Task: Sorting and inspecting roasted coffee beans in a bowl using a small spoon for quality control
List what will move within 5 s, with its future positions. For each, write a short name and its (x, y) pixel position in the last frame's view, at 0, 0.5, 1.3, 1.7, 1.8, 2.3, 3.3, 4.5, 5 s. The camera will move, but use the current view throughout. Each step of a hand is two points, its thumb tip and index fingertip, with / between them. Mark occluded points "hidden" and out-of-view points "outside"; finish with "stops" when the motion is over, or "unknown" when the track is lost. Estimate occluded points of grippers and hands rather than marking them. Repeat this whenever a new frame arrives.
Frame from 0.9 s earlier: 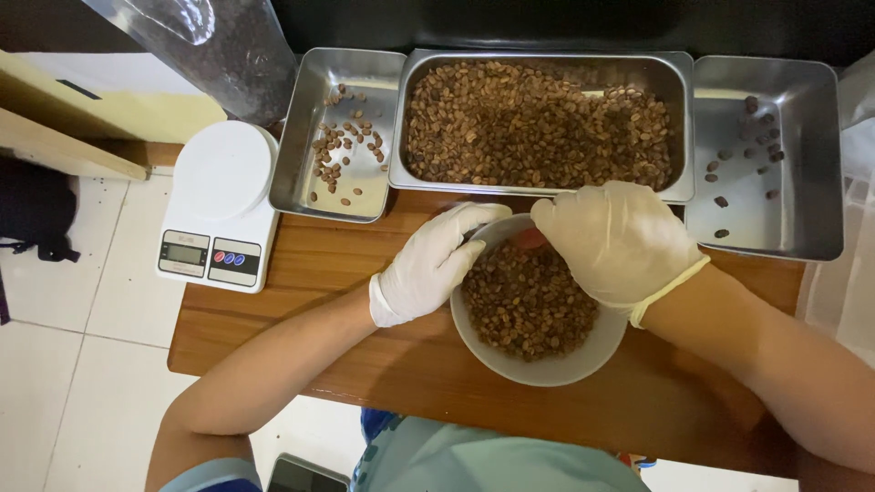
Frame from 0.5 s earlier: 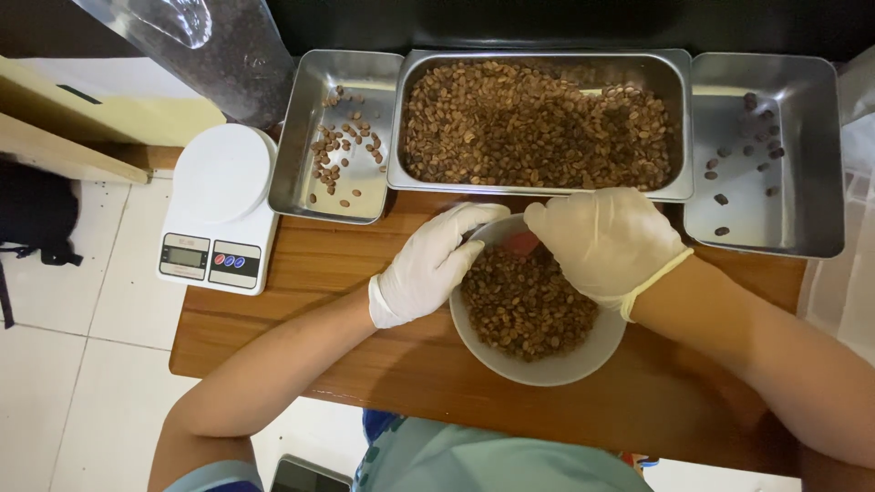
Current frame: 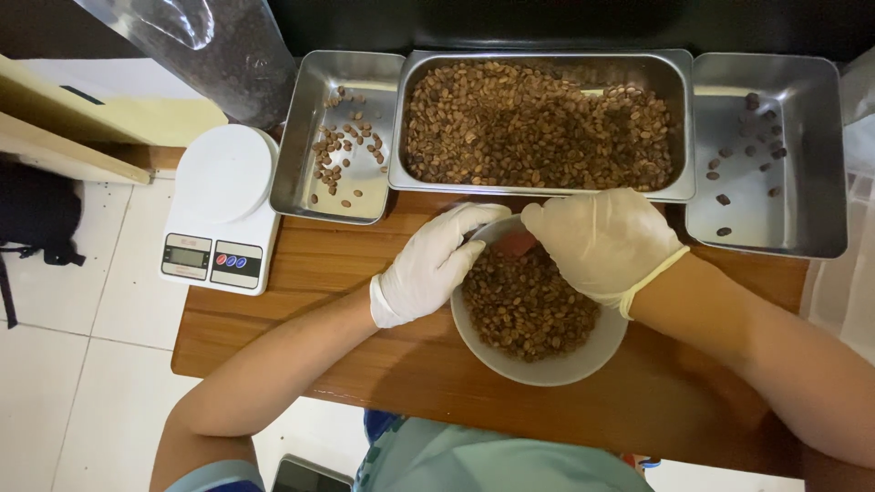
small red spoon: (517, 243) (515, 246) (588, 217) (842, 106) (842, 103) (686, 165) (505, 161) (553, 235) (557, 249)
white plastic bowl of coffee beans: (539, 301) (540, 301) (541, 300) (544, 302) (545, 301) (540, 300) (531, 300) (528, 293) (528, 283)
dark roasted coffee bean: hidden hidden (563, 235) (798, 114) (797, 112) hidden hidden hidden hidden
left hand: (478, 237)/(507, 217) (479, 239)/(506, 218) (481, 239)/(507, 219) (489, 240)/(512, 224) (488, 240)/(513, 221) (485, 239)/(509, 223) (460, 266)/(508, 214) (462, 254)/(488, 224) (457, 277)/(492, 202)
right hand: (566, 235)/(554, 234) (561, 234)/(550, 234) (656, 183)/(642, 213) (820, 122)/(808, 126) (827, 124)/(815, 132) (747, 136)/(731, 163) (556, 160)/(549, 155) (619, 235)/(598, 232) (596, 265)/(602, 278)

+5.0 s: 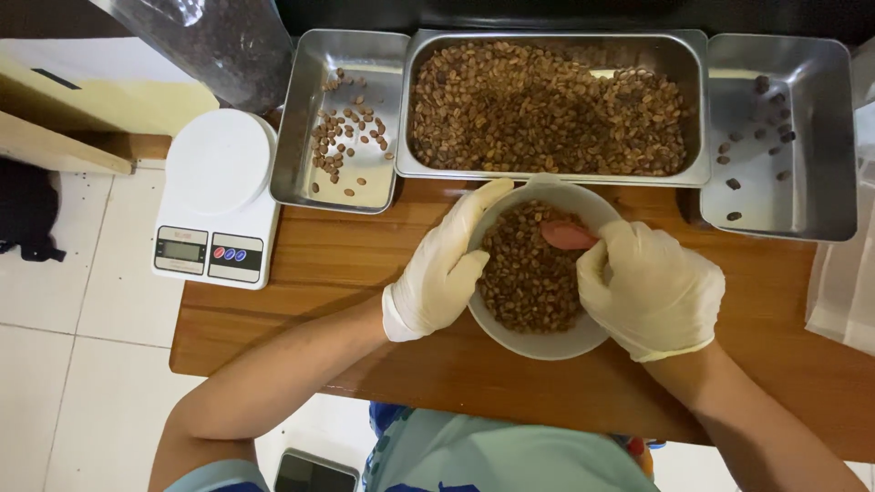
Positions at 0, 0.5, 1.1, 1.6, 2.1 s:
small red spoon: (569, 235) (560, 248) (565, 251) (515, 215) (360, 75)
white plastic bowl of coffee beans: (545, 271) (553, 276) (554, 278) (550, 292) (547, 295)
light brown coffee bean: hidden hidden (543, 253) (488, 223) hidden
left hand: (471, 265)/(508, 187) (479, 275)/(515, 192) (477, 267)/(514, 194) (479, 258)/(521, 201) (474, 260)/(519, 208)
right hand: (609, 251)/(615, 264) (598, 261)/(609, 275) (612, 261)/(615, 271) (563, 196)/(557, 212) (398, 78)/(407, 76)

